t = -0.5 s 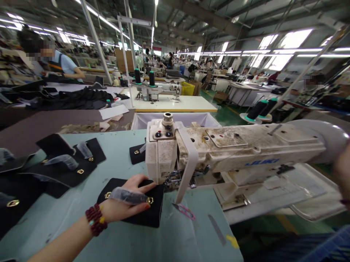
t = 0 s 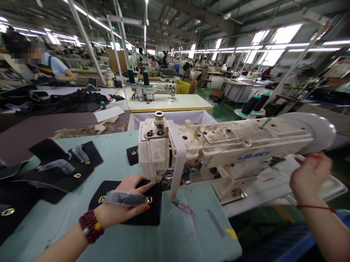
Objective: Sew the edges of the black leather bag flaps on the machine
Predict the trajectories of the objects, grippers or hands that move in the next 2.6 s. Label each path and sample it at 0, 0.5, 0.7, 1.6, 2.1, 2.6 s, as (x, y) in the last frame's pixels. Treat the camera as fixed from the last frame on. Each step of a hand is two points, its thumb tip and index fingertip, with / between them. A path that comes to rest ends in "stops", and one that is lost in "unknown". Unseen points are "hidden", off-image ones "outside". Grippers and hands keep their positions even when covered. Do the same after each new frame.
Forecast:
black leather bag flap with wrapped handle: (128, 203) (124, 219) (124, 218) (126, 205) stops
left hand: (146, 206)/(154, 185) (153, 210)/(156, 188) (153, 209)/(156, 188) (153, 200)/(153, 187) stops

